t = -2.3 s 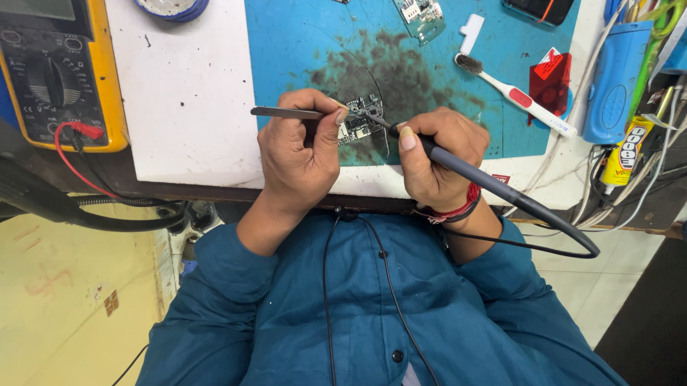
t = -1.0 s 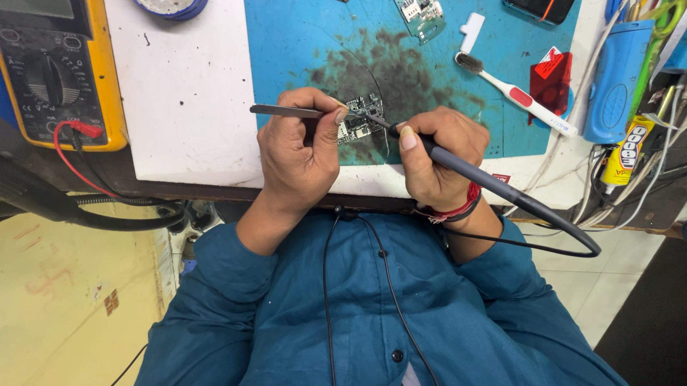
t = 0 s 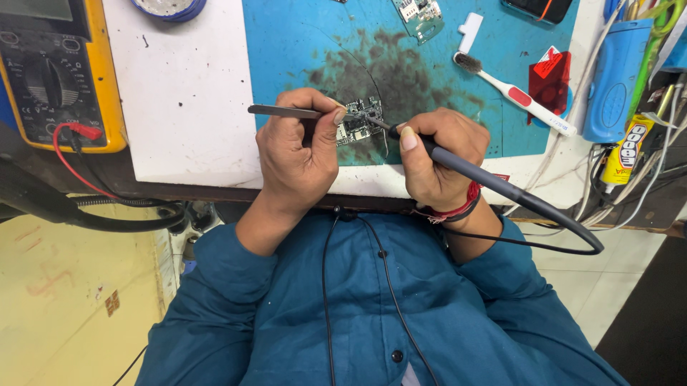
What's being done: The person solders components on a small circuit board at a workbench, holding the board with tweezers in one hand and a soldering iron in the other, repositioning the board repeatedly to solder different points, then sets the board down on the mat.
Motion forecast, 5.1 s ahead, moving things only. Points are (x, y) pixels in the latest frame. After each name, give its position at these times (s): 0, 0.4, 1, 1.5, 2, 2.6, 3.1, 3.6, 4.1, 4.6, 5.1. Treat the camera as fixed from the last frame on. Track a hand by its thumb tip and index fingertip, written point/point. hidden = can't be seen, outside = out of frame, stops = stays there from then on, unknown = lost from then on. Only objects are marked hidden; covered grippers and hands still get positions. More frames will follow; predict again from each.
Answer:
grey soldering iron: (474, 174) (474, 174) (474, 174) (476, 170) (460, 194) (439, 208) (444, 202) (443, 202) (443, 202) (447, 203) (430, 216)
right hand: (405, 129)/(409, 133) (406, 130)/(409, 133) (406, 129)/(409, 135) (408, 136)/(409, 135) (395, 152)/(400, 140) (387, 165)/(390, 151) (391, 163)/(396, 150) (390, 163)/(394, 148) (388, 162)/(392, 148) (392, 163)/(397, 149) (383, 168)/(385, 156)

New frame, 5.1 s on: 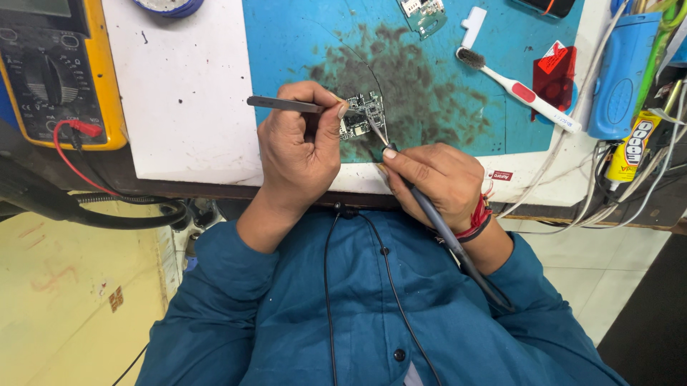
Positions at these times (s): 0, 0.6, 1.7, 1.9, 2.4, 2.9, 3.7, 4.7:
grey soldering iron: (433, 213) (447, 203) (431, 210) (435, 200) (460, 197) (452, 198) (450, 198) (457, 195)
right hand: (386, 164)/(388, 153) (394, 160)/(402, 147) (386, 159)/(392, 146) (388, 157)/(396, 141) (405, 150)/(418, 141) (395, 156)/(407, 149) (395, 156)/(407, 147) (400, 147)/(414, 137)

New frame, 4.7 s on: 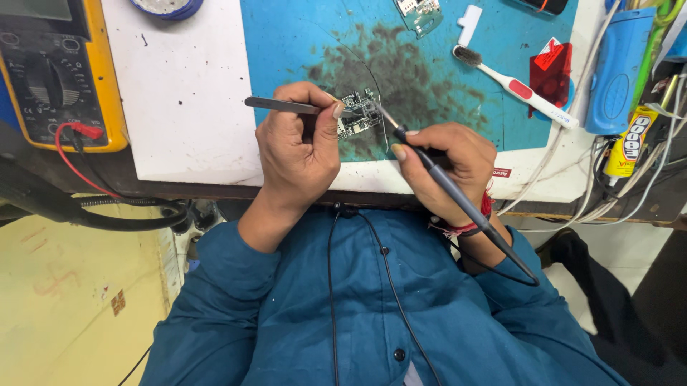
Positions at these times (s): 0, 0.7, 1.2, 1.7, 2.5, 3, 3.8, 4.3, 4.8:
grey soldering iron: (456, 195) (418, 51) hidden hidden hidden hidden hidden hidden hidden
metal tweezers: (299, 107) (209, 147) (166, 249) (226, 214) (332, 124) (334, 127) (314, 143) (210, 246) (124, 298)
red and white toothbrush: (516, 88) (516, 88) (516, 88) (516, 88) (448, 126) (429, 118) (500, 39) (504, 53) (504, 53)
left hand: (338, 104)/(324, 99) (233, 134)/(216, 130) (183, 236)/(164, 230) (252, 199)/(246, 194) (358, 140)/(323, 137) (357, 133)/(331, 128) (347, 135)/(313, 139) (217, 246)/(236, 208) (78, 343)/(110, 280)
right hand: (399, 148)/(413, 138) (328, 44)/(355, 33) unknown

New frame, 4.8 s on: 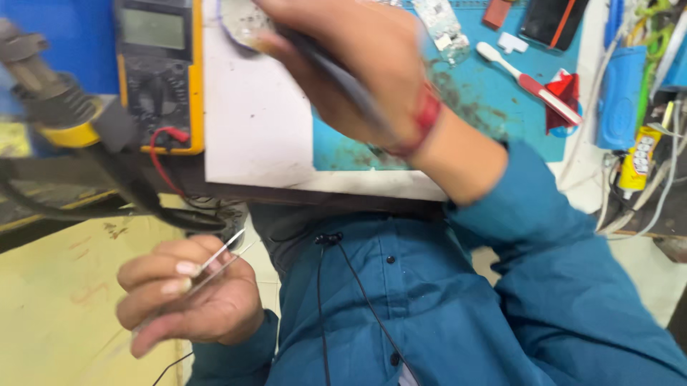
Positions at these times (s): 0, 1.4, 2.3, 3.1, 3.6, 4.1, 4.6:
grey soldering iron: hidden (558, 206) (489, 210) stops
metal tweezers: (188, 289) (327, 128) (350, 133) stops
left hand: (149, 327)/(177, 272) (368, 123)/(361, 114) (382, 131)/(375, 127) stops

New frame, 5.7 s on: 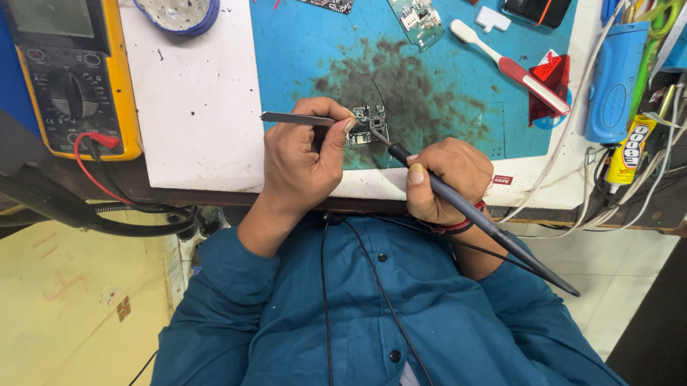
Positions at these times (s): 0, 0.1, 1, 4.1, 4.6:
metal tweezers: (312, 120) (312, 120) (310, 121) (330, 41) (327, 38)
small dark circuit board: (362, 124) (362, 124) (362, 124) (362, 124) (345, 93)
left hand: (349, 117)/(343, 115) (349, 117)/(343, 115) (348, 118)/(341, 116) (343, 79)/(326, 40) (345, 110)/(326, 80)
right hand: (414, 163)/(422, 162) (413, 163)/(421, 162) (413, 161)/(421, 163) outside unknown

